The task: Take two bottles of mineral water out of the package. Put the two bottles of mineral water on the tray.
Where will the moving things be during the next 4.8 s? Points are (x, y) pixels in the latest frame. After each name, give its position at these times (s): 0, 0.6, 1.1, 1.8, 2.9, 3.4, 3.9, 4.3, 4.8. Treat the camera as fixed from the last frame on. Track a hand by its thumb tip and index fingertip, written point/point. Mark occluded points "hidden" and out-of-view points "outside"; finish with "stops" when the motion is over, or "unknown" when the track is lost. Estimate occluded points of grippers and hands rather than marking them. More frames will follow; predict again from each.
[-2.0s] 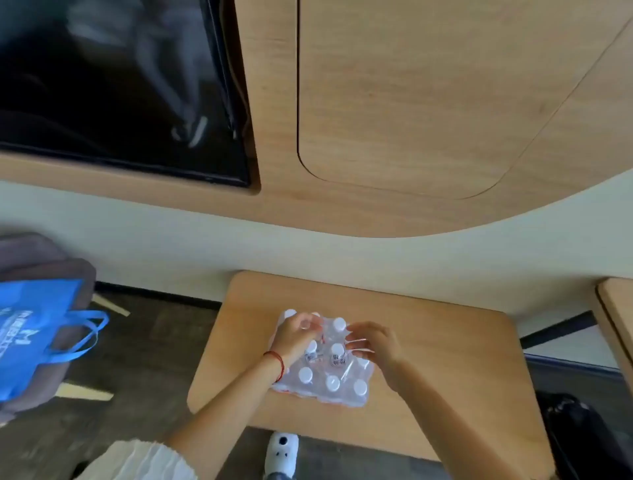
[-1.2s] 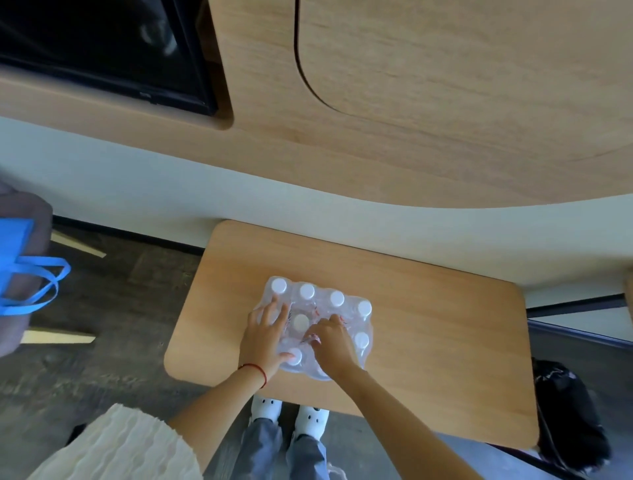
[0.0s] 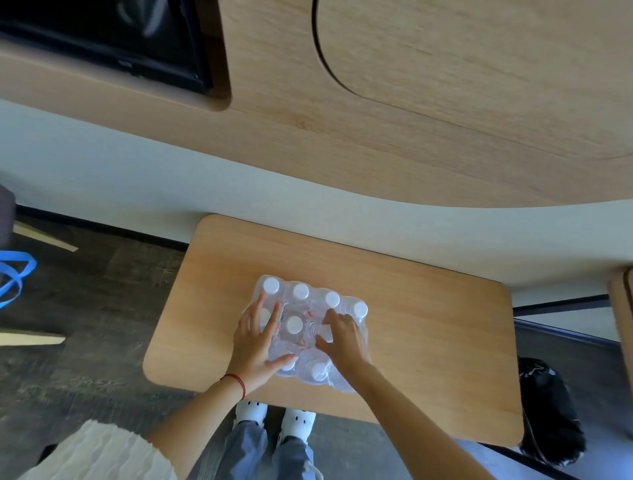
clear water bottle with white cap and red label: (322, 342) (339, 337) (251, 315) (269, 305) outside outside outside outside outside
clear water bottle with white cap and red label: (294, 334) (294, 334) (294, 334) (308, 336) outside outside outside outside outside
left hand: (299, 353)/(281, 300) (342, 377)/(336, 291) (278, 335)/(278, 299) (292, 324)/(291, 290) outside outside outside outside outside
right hand: (317, 333)/(326, 320) (345, 297)/(370, 292) (303, 330)/(305, 314) (305, 328)/(312, 301) unknown

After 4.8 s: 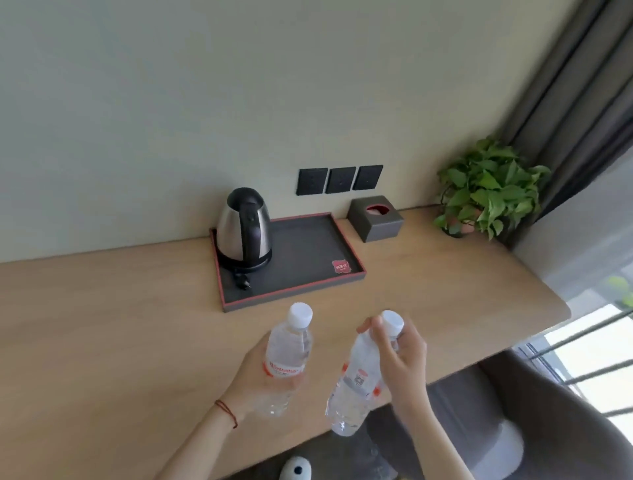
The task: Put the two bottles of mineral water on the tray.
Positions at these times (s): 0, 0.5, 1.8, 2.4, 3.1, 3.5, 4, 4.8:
clear water bottle with white cap and red label: (286, 361) (320, 320) (343, 321) (343, 316) (344, 309) (337, 311) (328, 214) (308, 201)
clear water bottle with white cap and red label: (363, 374) (378, 302) (380, 297) (338, 213) (326, 200) stops
left hand: (302, 379)/(295, 346) (340, 330)/(318, 310) (348, 289)/(342, 300) (348, 284)/(340, 299) (350, 283)/(339, 297) (350, 312)/(345, 294) (331, 199)/(317, 195) (312, 190)/(304, 179)
right hand: (371, 315)/(366, 329) (374, 275)/(373, 283) (373, 272)/(377, 260) (336, 196)/(336, 192) (331, 175)/(322, 170) stops

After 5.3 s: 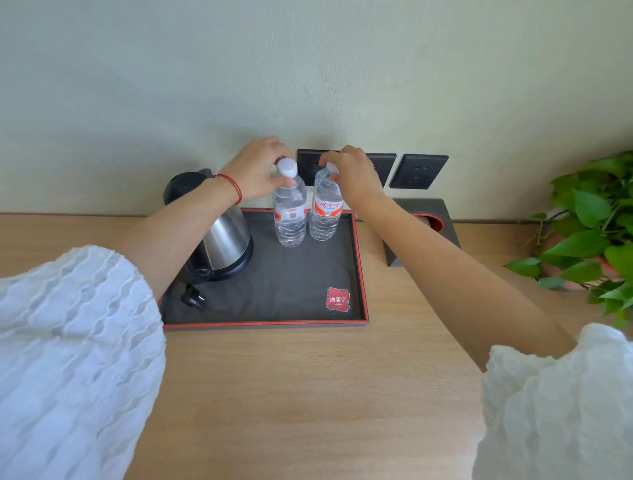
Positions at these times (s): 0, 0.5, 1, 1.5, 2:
left hand: (290, 185)/(287, 169) (292, 179)/(285, 163) (295, 177)/(287, 161) (304, 176)/(297, 159) (287, 172)/(277, 160)
right hand: (339, 173)/(324, 159) (334, 175)/(321, 160) (339, 174)/(325, 165) (331, 171)/(318, 160) (342, 172)/(340, 147)

